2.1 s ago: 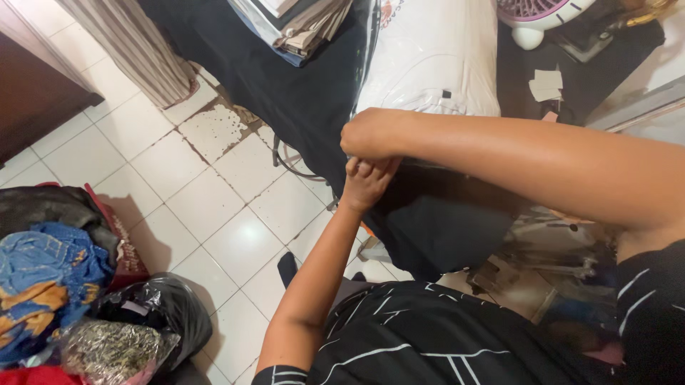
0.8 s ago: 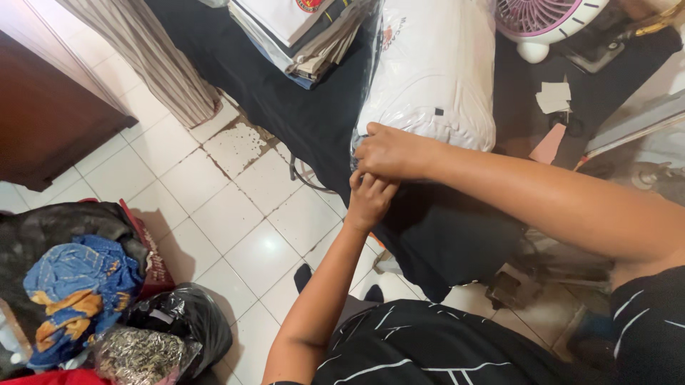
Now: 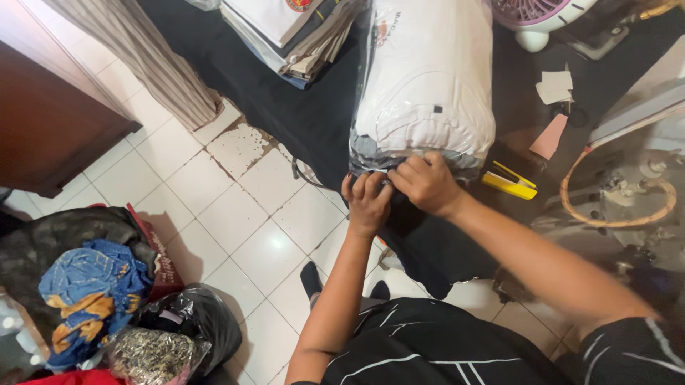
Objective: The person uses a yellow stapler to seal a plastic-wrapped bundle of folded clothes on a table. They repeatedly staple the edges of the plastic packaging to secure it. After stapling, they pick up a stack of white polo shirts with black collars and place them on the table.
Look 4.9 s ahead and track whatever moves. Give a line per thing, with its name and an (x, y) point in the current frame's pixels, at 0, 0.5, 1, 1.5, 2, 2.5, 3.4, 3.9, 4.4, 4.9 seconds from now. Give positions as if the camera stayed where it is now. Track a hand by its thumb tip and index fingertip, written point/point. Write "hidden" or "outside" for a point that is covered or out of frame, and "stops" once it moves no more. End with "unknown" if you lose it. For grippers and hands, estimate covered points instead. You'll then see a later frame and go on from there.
plastic-wrapped bundle of folded clothes: (426, 71) (429, 80) (438, 87) (432, 94) (429, 98) (427, 88) (425, 99) (430, 107) stops
left hand: (385, 188)/(390, 183) (386, 187)/(391, 182) (390, 196)/(400, 188) (377, 196)/(381, 186) (373, 189)/(378, 184) (370, 190)/(373, 182) (369, 190)/(369, 183) (372, 188)/(369, 182) (362, 203)/(375, 190) (370, 191)/(374, 181)
right hand: (399, 183)/(391, 171) (405, 191)/(400, 178) (412, 194)/(406, 186) (409, 194)/(402, 188) (404, 195)/(398, 189) (401, 196)/(398, 187) (384, 195)/(382, 191) stops

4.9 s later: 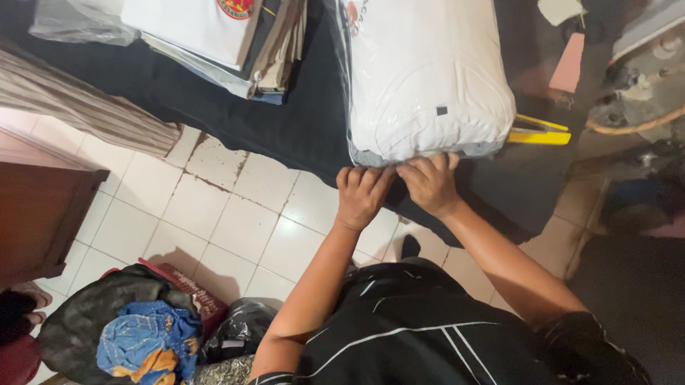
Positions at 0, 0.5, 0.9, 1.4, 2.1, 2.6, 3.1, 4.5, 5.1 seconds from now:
plastic-wrapped bundle of folded clothes: (426, 68) (424, 74) (422, 76) (417, 71) (436, 80) (434, 79) (440, 80) (432, 79) (430, 65)
yellow stapler: (538, 133) (538, 133) (538, 133) (533, 141) (429, 222) (402, 199) (410, 198) (408, 202) (409, 205)
left hand: (390, 177)/(391, 167) (381, 175)/(387, 164) (384, 173)/(388, 163) (384, 164)/(384, 159) (390, 176)/(395, 167) (385, 180)/(390, 174) (386, 181)/(392, 174) (378, 179)/(379, 171) (372, 182)/(361, 169)
right hand: (401, 172)/(400, 170) (410, 175)/(410, 175) (411, 167)/(408, 165) (506, 176)/(522, 143) (426, 215)/(427, 201) (405, 176)/(401, 178) (411, 172)/(408, 174) (403, 175)/(401, 179) (404, 177)/(396, 182)

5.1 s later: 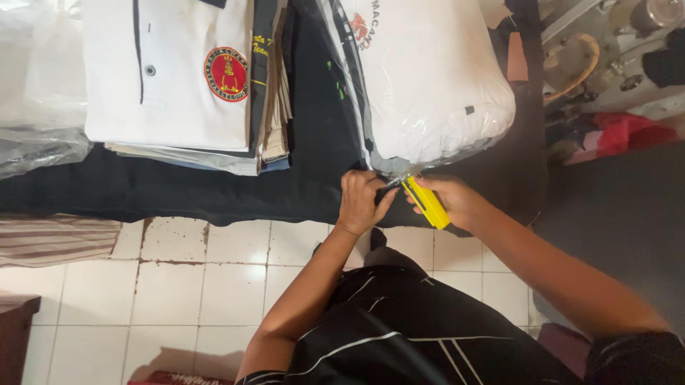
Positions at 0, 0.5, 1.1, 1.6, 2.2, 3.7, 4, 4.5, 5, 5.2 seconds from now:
plastic-wrapped bundle of folded clothes: (424, 71) (423, 79) (423, 84) (415, 88) (418, 66) (384, 66) (388, 56) (464, 98) (477, 96) (486, 110)
yellow stapler: (426, 202) (430, 194) (401, 187) (400, 175) (409, 180) (543, 166) stops
left hand: (393, 192)/(383, 183) (397, 188)/(390, 179) (386, 186)/(386, 177) (385, 185)/(382, 184) (384, 187)/(380, 176) (326, 132)/(333, 122) (323, 131)/(338, 120) (360, 209)/(344, 157) (399, 142)/(362, 101) (466, 160)/(459, 107)
right hand: (418, 178)/(407, 185) (413, 181)/(410, 182) (389, 193)/(401, 187) (389, 185)/(399, 189) (392, 191)/(401, 175) (472, 120)/(441, 121) (477, 110)/(445, 111) (594, 132)/(545, 103) (549, 115)/(545, 70) (544, 129)/(538, 87)

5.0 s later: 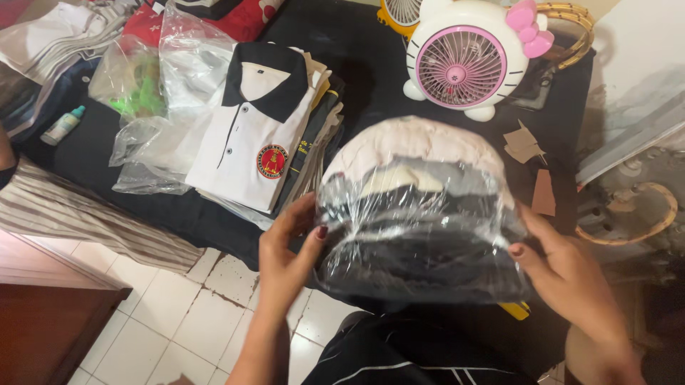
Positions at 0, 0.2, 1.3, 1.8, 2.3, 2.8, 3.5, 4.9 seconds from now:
plastic-wrapped bundle of folded clothes: (417, 212) (408, 223) (420, 182) stops
left hand: (323, 228)/(313, 197) (361, 253)/(344, 215) (398, 202)/(400, 177) (422, 217)/(424, 196) (427, 225)/(425, 207) (428, 222)/(425, 207) (435, 225)/(427, 218) (431, 225)/(423, 217)
right hand: (509, 245)/(519, 205) (485, 255)/(496, 217) (441, 222)/(453, 187) (451, 224)/(455, 197) (464, 229)/(463, 217) (460, 239)/(462, 217) (472, 227)/(466, 212) (469, 236)/(473, 220)

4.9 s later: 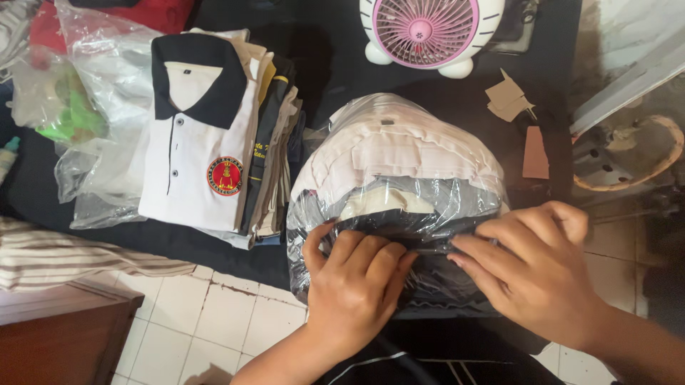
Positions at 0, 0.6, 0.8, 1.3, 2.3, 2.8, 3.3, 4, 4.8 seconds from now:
yellow stapler: (492, 296) (492, 296) (492, 296) (492, 296) (492, 296) (492, 296) (492, 296) (492, 296) (422, 340)
left hand: (410, 257)/(399, 251) (411, 256)/(408, 230) (409, 258)/(410, 232) (407, 258)/(407, 242) (390, 285)/(403, 266) (386, 298)/(396, 290) (385, 298)/(394, 286) (393, 289)/(398, 287) (393, 285)/(397, 283)
right hand: (456, 261)/(459, 243) (448, 245)/(435, 231) (447, 247)/(436, 233) (434, 257)/(439, 230) (430, 279)/(424, 272) (417, 298)/(409, 294) (408, 293)/(405, 291) (460, 295)/(466, 283) (441, 313)/(428, 301)

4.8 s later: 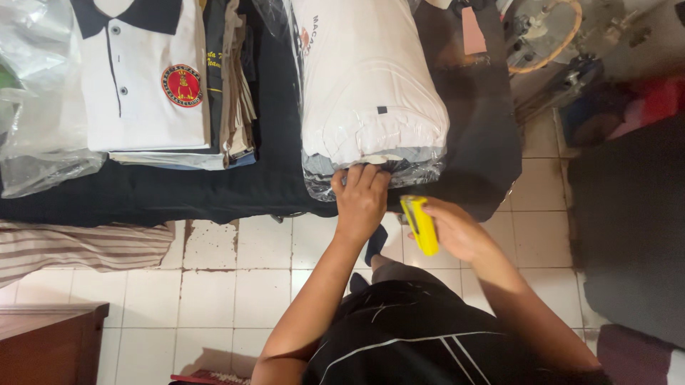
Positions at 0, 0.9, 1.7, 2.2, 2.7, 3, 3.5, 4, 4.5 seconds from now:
yellow stapler: (420, 225) (406, 196) (405, 191) (406, 197) (405, 193) (398, 207) (390, 196) (394, 195) (418, 214)
left hand: (382, 181)/(386, 177) (382, 187)/(386, 182) (380, 190)/(385, 174) (369, 182)/(373, 173) (367, 187)/(372, 175) (368, 188)/(369, 176) (367, 189)/(369, 176) (367, 193)/(370, 177) (360, 189)/(364, 180)
right hand: (428, 205)/(413, 203) (400, 169)/(399, 178) (402, 165)/(399, 169) (405, 173)/(402, 175) (405, 168)/(403, 170) (398, 183)/(395, 187) (383, 170)/(388, 176) (387, 169)/(388, 175) (414, 199)/(410, 191)

